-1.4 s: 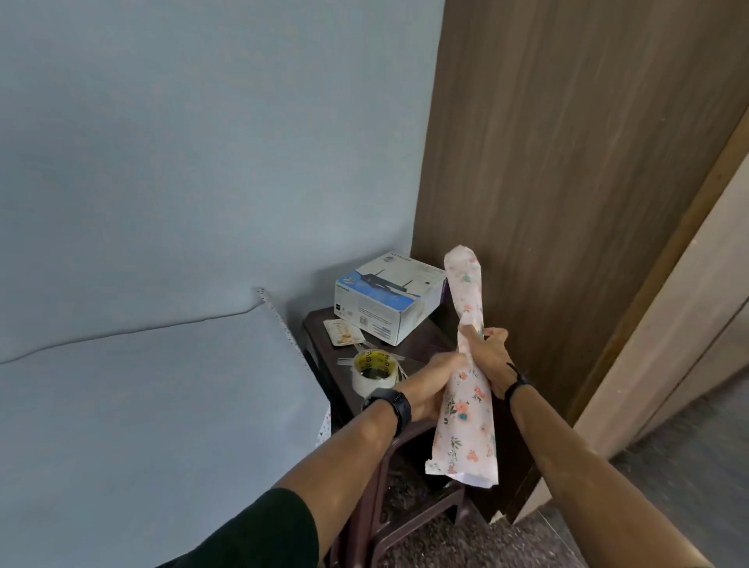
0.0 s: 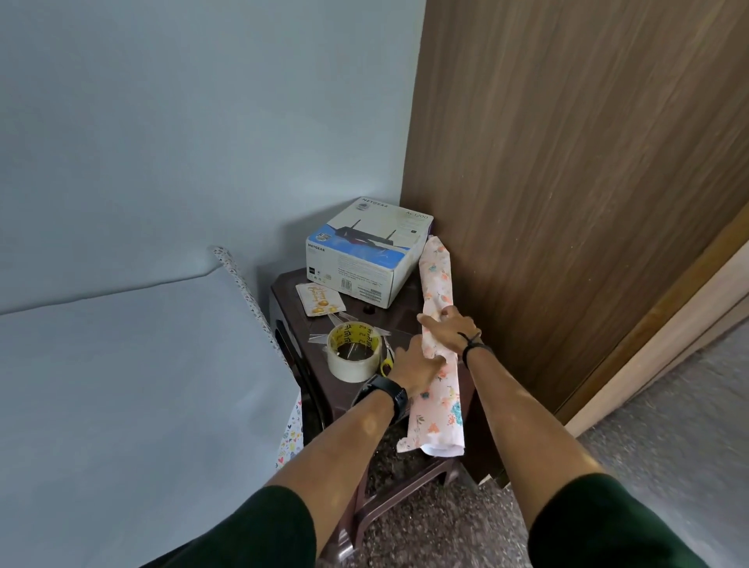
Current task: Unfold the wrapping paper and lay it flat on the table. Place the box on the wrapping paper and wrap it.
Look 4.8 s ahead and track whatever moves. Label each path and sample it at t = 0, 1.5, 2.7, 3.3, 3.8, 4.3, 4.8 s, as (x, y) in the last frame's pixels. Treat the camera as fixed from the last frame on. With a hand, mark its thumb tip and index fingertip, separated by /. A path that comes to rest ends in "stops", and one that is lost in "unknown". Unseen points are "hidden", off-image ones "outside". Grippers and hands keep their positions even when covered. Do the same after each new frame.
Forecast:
pink floral wrapping paper roll: (439, 351) (456, 328) stops
Netgear router box: (369, 249) (369, 249) (369, 249) (369, 249) (371, 246) (359, 233) (247, 196)
colorful patterned wrapping sheet with white back: (117, 410) (117, 410) (92, 428) (26, 502) stops
left hand: (443, 355)/(426, 338) (94, 403)/(97, 380) (88, 426)/(63, 400) (258, 295)/(247, 279) (333, 243)/(317, 231) (330, 249)/(301, 232) (212, 242)/(153, 221)
right hand: (418, 314)/(443, 311) (134, 394)/(154, 376) (162, 386)/(189, 350) (268, 288)/(278, 275) (378, 255)/(387, 252) (371, 253)/(381, 246) (273, 245)/(283, 226)

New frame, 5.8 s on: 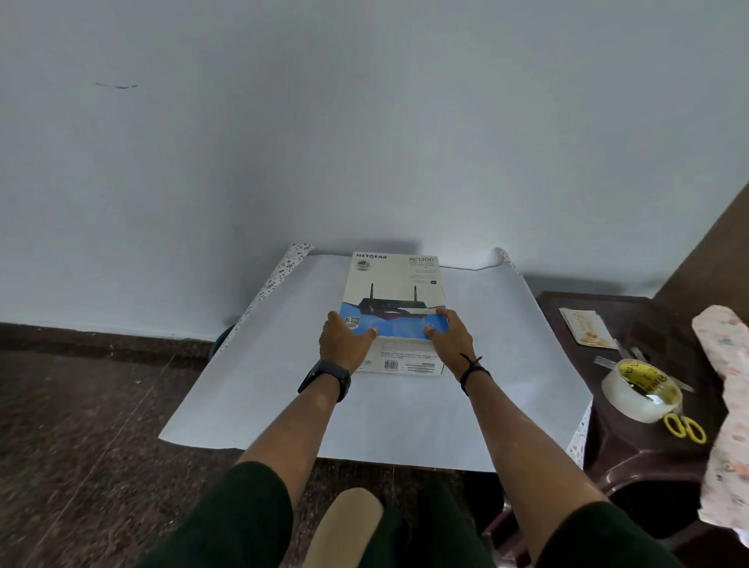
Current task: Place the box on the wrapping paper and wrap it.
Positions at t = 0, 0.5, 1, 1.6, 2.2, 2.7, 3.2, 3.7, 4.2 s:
Netgear router box: (394, 309) (391, 308) (391, 307) (387, 305) (380, 301) (395, 306) (396, 297) (391, 297) (388, 299)
left hand: (376, 329)/(346, 325) (371, 325)/(345, 321) (343, 324)/(334, 323) (344, 362)/(334, 354) (346, 303)/(318, 313) (338, 289)/(335, 296) (348, 295)/(338, 297) (344, 296)/(332, 299) (343, 289)/(316, 320)
right hand: (428, 328)/(435, 310) (422, 323)/(430, 307) (415, 320)/(441, 308) (436, 314)/(427, 326) (394, 328)/(411, 334) (436, 313)/(449, 310) (429, 302)/(457, 307) (420, 306)/(450, 311) (432, 311)/(446, 317)

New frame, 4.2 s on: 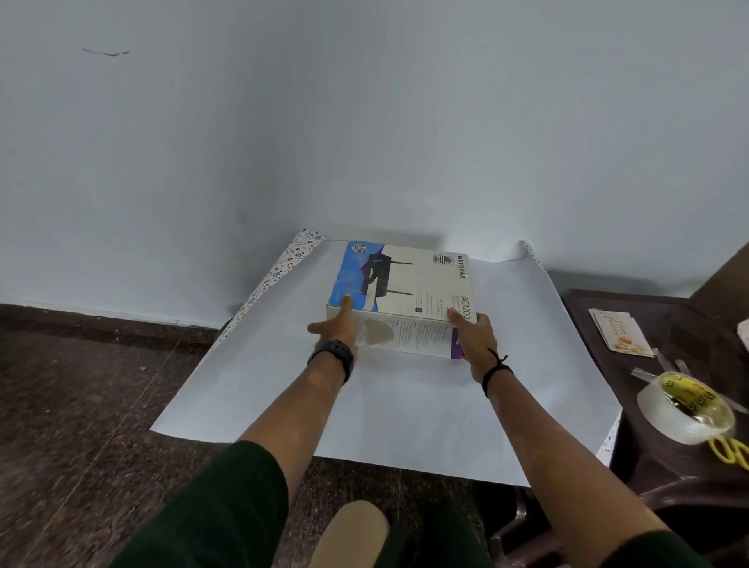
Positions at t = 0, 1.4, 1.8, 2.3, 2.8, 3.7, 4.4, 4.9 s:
Netgear router box: (401, 295) (397, 298) (397, 297) (396, 294) (417, 297) stops
colorful patterned wrapping sheet with white back: (392, 375) (392, 375) (392, 375) (392, 375) (408, 378) (437, 384) (408, 393) (458, 370)
left hand: (352, 285)/(323, 316) (367, 288)/(353, 277) (357, 293)/(348, 292) (339, 294)/(326, 287) (244, 326)/(232, 310) (233, 306)/(230, 310) (206, 334)/(215, 332) (292, 299)/(293, 300)
right hand: (450, 311)/(464, 316) (427, 319)/(452, 324) (423, 317)/(446, 316) (416, 316)/(441, 300) (269, 319)/(266, 309) (268, 280)/(286, 258) (266, 391)/(280, 357) (313, 262)/(307, 276)

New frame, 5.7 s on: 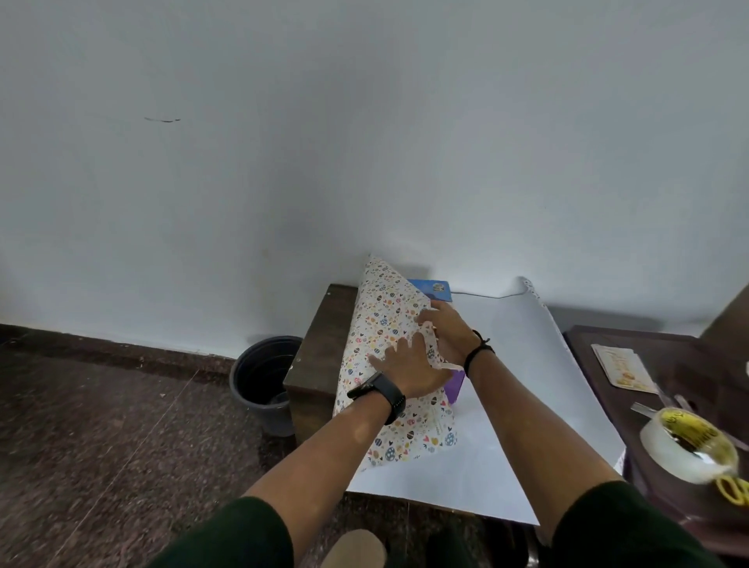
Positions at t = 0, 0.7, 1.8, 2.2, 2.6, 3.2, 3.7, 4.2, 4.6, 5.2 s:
Netgear router box: (438, 334) (438, 334) (427, 351) (431, 348) (435, 350) (437, 349) (449, 355) (444, 338) (442, 338) (434, 338)
colorful patterned wrapping sheet with white back: (462, 416) (461, 417) (438, 415) (440, 416) (444, 418) (440, 423) (438, 431) (431, 402) (420, 392) (414, 390)
left hand: (452, 368)/(419, 339) (437, 351)/(415, 333) (433, 372)/(413, 331) (434, 381)/(412, 333) (429, 378)/(416, 332) (427, 376)/(419, 331) (428, 384)/(433, 337) (399, 338)/(427, 315) (392, 332)/(422, 311) (417, 337)/(410, 307)
right hand: (414, 324)/(411, 308) (425, 298)/(416, 270) (436, 327)/(453, 316) (446, 322)/(458, 323) (447, 330)/(468, 319) (465, 396)/(475, 371) (469, 408)/(490, 386) (445, 388)/(475, 374) (434, 400)/(459, 379) (469, 319)/(483, 326)

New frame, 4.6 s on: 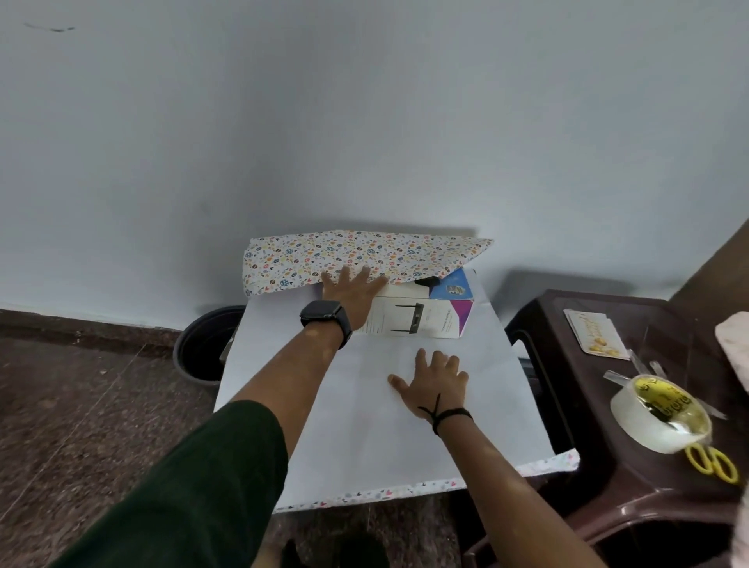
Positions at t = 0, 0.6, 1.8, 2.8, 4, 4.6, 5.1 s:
Netgear router box: (410, 305) (393, 299) (369, 296) (364, 312) (369, 332) (373, 336) (372, 327)
colorful patterned wrapping sheet with white back: (380, 363) (373, 360) (365, 360) (358, 367) (363, 379) (366, 383) (363, 373)
left hand: (348, 298)/(383, 273) (376, 302)/(369, 268) (360, 300)/(361, 264) (347, 319)/(358, 292) (342, 332)/(377, 292) (352, 331)/(376, 295) (350, 319)/(374, 286)
right hand: (395, 372)/(424, 348) (436, 282)/(452, 290) (410, 285)/(427, 295) (402, 296)/(423, 298) (459, 295)/(481, 285) (462, 319)/(501, 330) (444, 314)/(447, 303)

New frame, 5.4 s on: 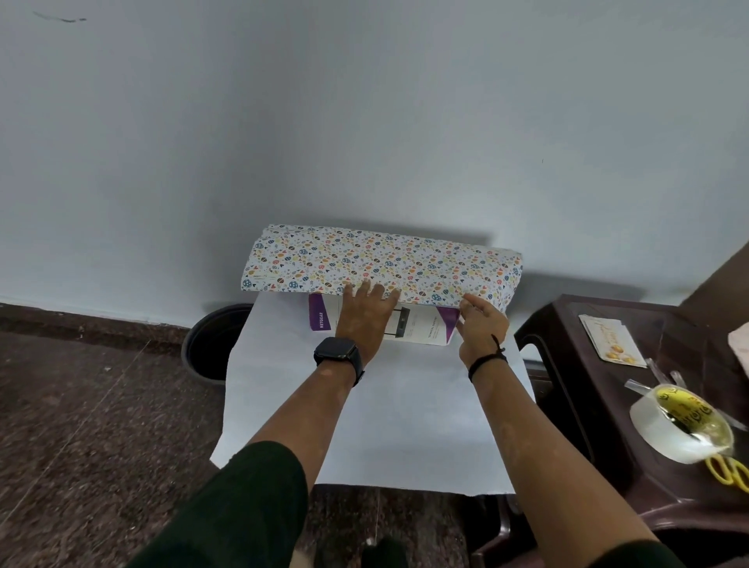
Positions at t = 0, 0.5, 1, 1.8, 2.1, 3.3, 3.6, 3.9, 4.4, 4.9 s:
Netgear router box: (398, 319) (401, 297) (399, 296) (398, 295) (396, 295) hidden hidden hidden hidden hidden
colorful patterned wrapping sheet with white back: (384, 361) (388, 334) (385, 335) (387, 334) (385, 339) (399, 272) (392, 271) (396, 274) (396, 295) (392, 322)
left hand: (375, 310)/(395, 280) (380, 285)/(401, 260) (379, 281)/(394, 267) (375, 284)/(393, 267) (364, 292)/(392, 265) (370, 227)/(369, 233) (402, 206)/(388, 214) (391, 241)/(369, 233) (393, 251)/(367, 235) (378, 273)/(359, 260)
right hand: (461, 305)/(463, 298) (456, 282)/(463, 267) (465, 296)/(462, 282) (476, 316)/(466, 306) (398, 419)/(397, 401) (417, 248)/(421, 239) (423, 224)/(425, 220) (417, 238)/(418, 231) (418, 253)/(423, 249) (416, 278)/(421, 269)

